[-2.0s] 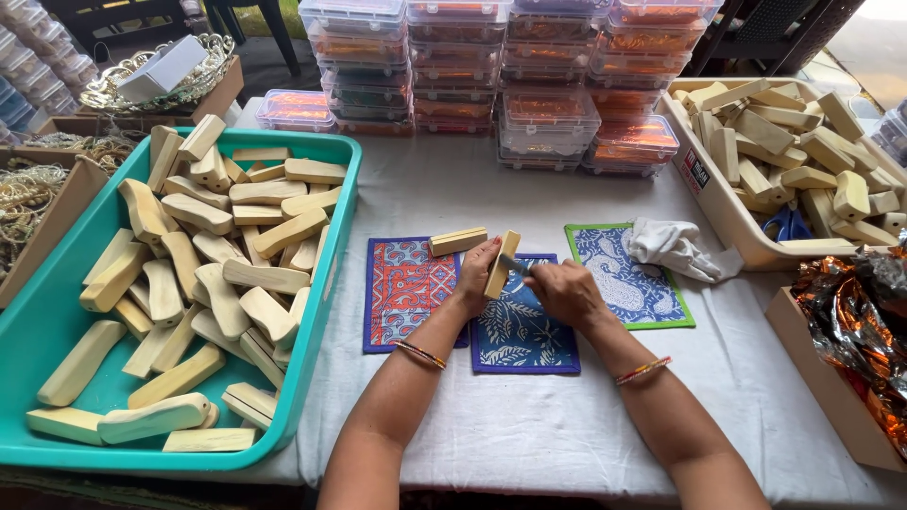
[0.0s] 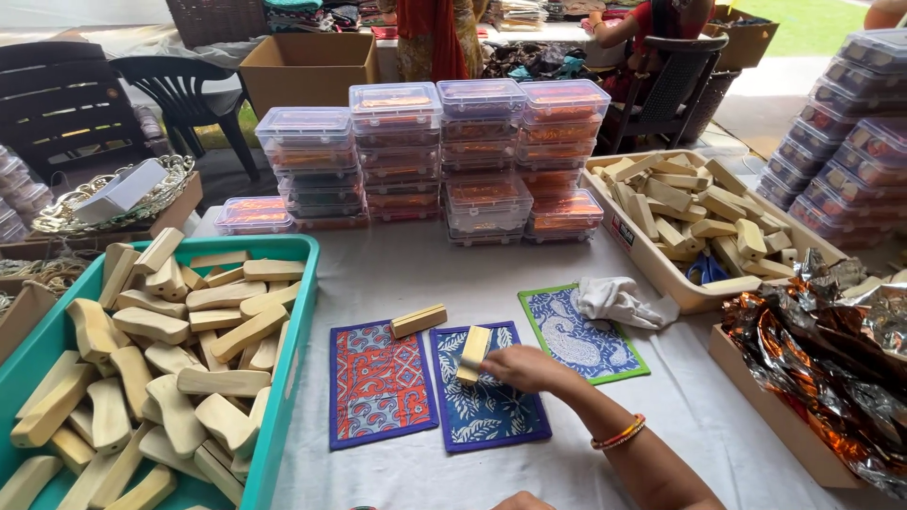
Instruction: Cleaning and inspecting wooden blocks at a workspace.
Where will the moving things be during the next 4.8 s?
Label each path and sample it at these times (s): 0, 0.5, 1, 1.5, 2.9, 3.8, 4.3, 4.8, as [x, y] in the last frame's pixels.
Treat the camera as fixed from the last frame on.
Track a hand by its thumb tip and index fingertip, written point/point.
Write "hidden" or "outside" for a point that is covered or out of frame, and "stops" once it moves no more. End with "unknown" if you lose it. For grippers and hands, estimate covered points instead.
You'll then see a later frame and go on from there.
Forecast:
pale grooved wooden block: [473, 354] [473, 354] [473, 354] [489, 346] [468, 343] [461, 334] [465, 344] [461, 342]
flat metal scraping blade: [478, 366] [476, 365] [471, 379] [515, 300] [478, 347] [477, 355] [473, 356] [485, 325]
right hand: [482, 363]/[498, 377] [482, 363]/[499, 379] [478, 369]/[490, 380] [524, 313]/[527, 325] [486, 346]/[501, 351] stops

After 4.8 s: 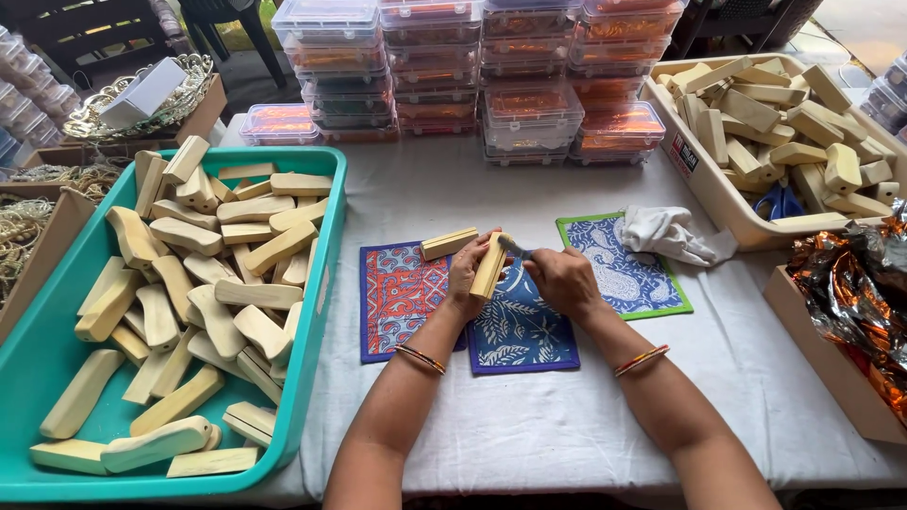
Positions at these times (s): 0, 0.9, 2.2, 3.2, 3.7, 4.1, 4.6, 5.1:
pale grooved wooden block: [489, 266] [496, 269] [490, 263] [501, 274] [517, 290] stops
pale grooved wooden block: [449, 242] [449, 242] [449, 242] [449, 242] [465, 228] [495, 260] [488, 255] [494, 260]
flat metal scraping blade: [516, 251] [507, 271] [498, 285] [541, 226] [523, 249] [502, 279] [526, 246] [515, 247]
left hand: [483, 245]/[498, 229] [488, 242]/[496, 230] [482, 240]/[496, 226] [498, 247]/[504, 237] [467, 236]/[462, 212] [489, 242]/[502, 224] [481, 236]/[496, 225] [493, 244]/[504, 226]
right hand: [515, 276]/[532, 278] [515, 273]/[533, 279] [511, 281]/[527, 281] [540, 248]/[544, 251] [531, 261]/[540, 261] [516, 270]/[532, 271] [533, 258]/[543, 261] [516, 270]/[532, 274]

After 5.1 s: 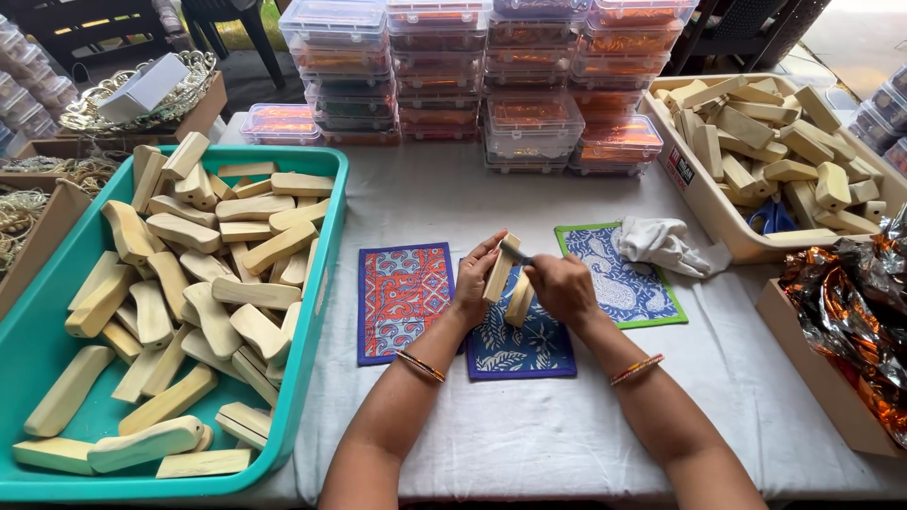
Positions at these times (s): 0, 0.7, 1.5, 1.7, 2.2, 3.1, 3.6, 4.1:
flat metal scraping blade: [517, 255] [509, 274] [513, 269] [532, 238] [513, 271] [510, 276] [533, 242] [508, 274]
right hand: [518, 278]/[533, 283] [524, 276]/[537, 281] [520, 275]/[534, 280] [532, 259]/[543, 266] [519, 281]/[532, 285] [519, 282]/[533, 285] [534, 262]/[546, 272] [520, 280]/[533, 286]

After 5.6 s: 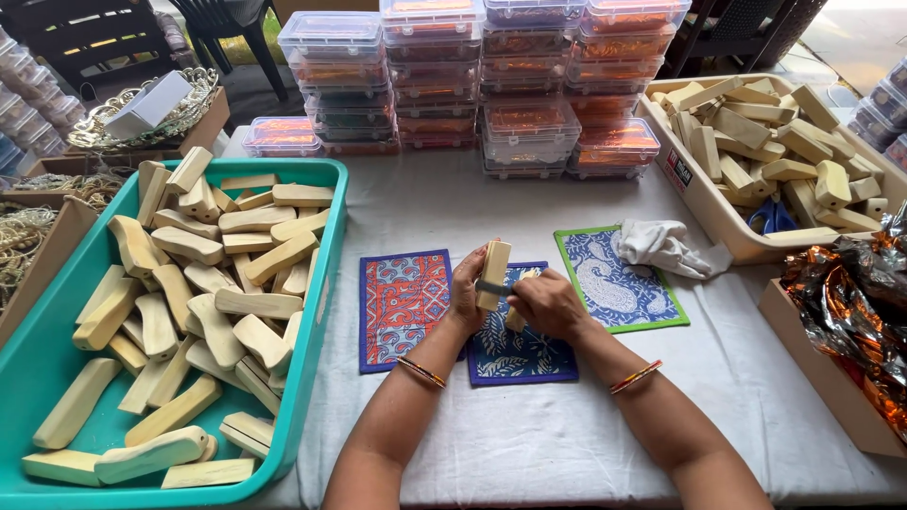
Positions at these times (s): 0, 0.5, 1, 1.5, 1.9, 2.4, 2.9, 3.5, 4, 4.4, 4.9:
pale grooved wooden block: [519, 307] [519, 307] [519, 307] [519, 307] [519, 307] [527, 296] [519, 281] [486, 267] [512, 287] [514, 279] [486, 257]
pale grooved wooden block: [492, 275] [495, 275] [493, 277] [494, 279] [496, 278] [535, 283] [532, 278] [501, 275] [515, 277] [521, 283] [495, 257]
flat metal scraping blade: [497, 289] [514, 268] [509, 274] [502, 286] [503, 285] [550, 235] [526, 248] [534, 257] [532, 254] [531, 256] [504, 275]
left hand: [478, 250]/[497, 241] [485, 252]/[500, 245] [487, 248]/[506, 252] [488, 251]/[507, 251] [490, 252]/[509, 249] [547, 288]/[531, 265] [531, 292]/[521, 260] [495, 255]/[484, 237] [520, 283]/[493, 228] [522, 302]/[513, 271] [477, 249]/[489, 230]
right hand: [509, 294]/[522, 293] [517, 284]/[529, 283] [514, 289]/[528, 290] [512, 291]/[527, 293] [512, 291]/[525, 291] [556, 252]/[558, 257] [549, 257]/[554, 250] [513, 289]/[516, 266] [528, 296]/[525, 263] [547, 271]/[552, 264] [522, 282]/[519, 273]

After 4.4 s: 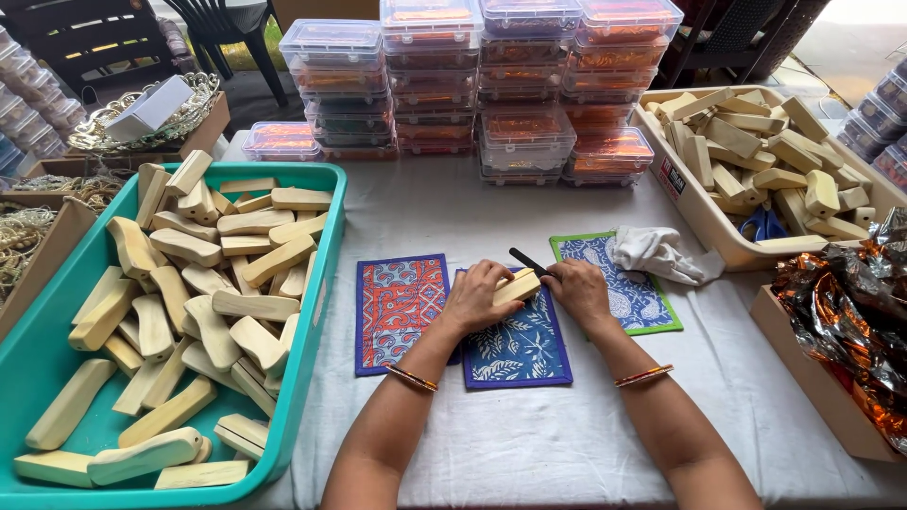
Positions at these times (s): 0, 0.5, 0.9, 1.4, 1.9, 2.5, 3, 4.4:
pale grooved wooden block: [512, 285] [484, 262] [493, 267] [494, 265] [491, 265] [494, 267] [490, 264] [487, 277]
pale grooved wooden block: [519, 289] [493, 263] [503, 268] [503, 268] [499, 267] [503, 270] [495, 267] [496, 279]
flat metal scraping blade: [529, 262] [501, 281] [496, 296] [517, 278] [519, 257] [522, 256] [519, 259] [515, 268]
left hand: [520, 308]/[511, 277] [476, 255]/[488, 236] [482, 257]/[499, 241] [483, 257]/[500, 241] [479, 256]/[498, 241] [481, 259]/[500, 244] [475, 259]/[492, 245] [485, 260]/[499, 243]
right hand: [544, 277]/[550, 270] [520, 287]/[517, 279] [515, 285]/[528, 284] [524, 277]/[532, 278] [521, 274]/[533, 274] [531, 268]/[538, 274] [523, 277]/[534, 279] [518, 284]/[531, 289]

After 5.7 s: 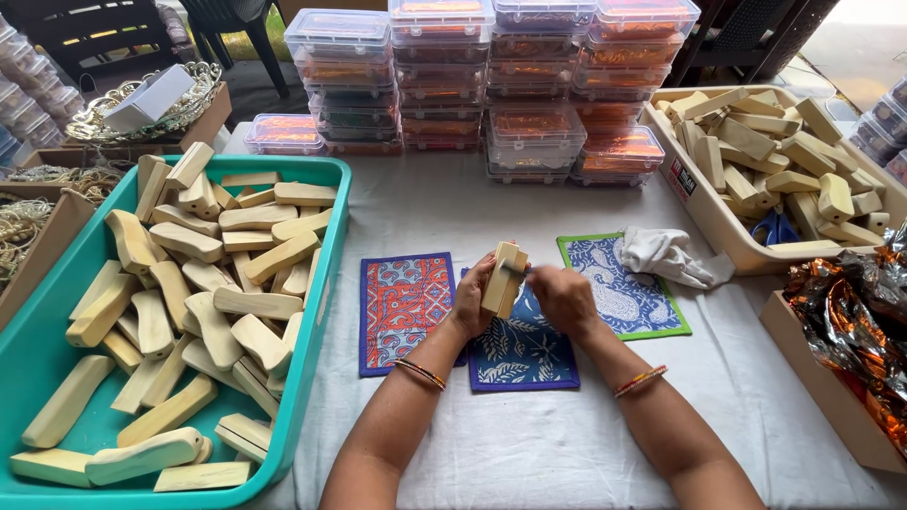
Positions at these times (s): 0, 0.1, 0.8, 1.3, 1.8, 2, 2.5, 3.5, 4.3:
pale grooved wooden block: [497, 278] [497, 277] [519, 279] [514, 292] stops
pale grooved wooden block: [510, 282] [509, 281] [528, 272] [514, 283] stops
flat metal scraping blade: [519, 269] [527, 257] [560, 275] stops
left hand: [490, 258]/[512, 244] [491, 258]/[513, 244] [512, 284]/[506, 252] [506, 306]/[503, 281] [499, 315]/[494, 284] [497, 312]/[494, 277] [495, 310]/[497, 281] [498, 294]/[491, 284] [498, 312]/[502, 275]
right hand: [526, 278]/[535, 281] [531, 275]/[539, 279] [524, 296]/[527, 265] [522, 312]/[518, 280] [517, 312]/[523, 279] [518, 313]/[520, 279] [526, 316]/[524, 283] [529, 314]/[527, 287] [522, 312]/[526, 284]

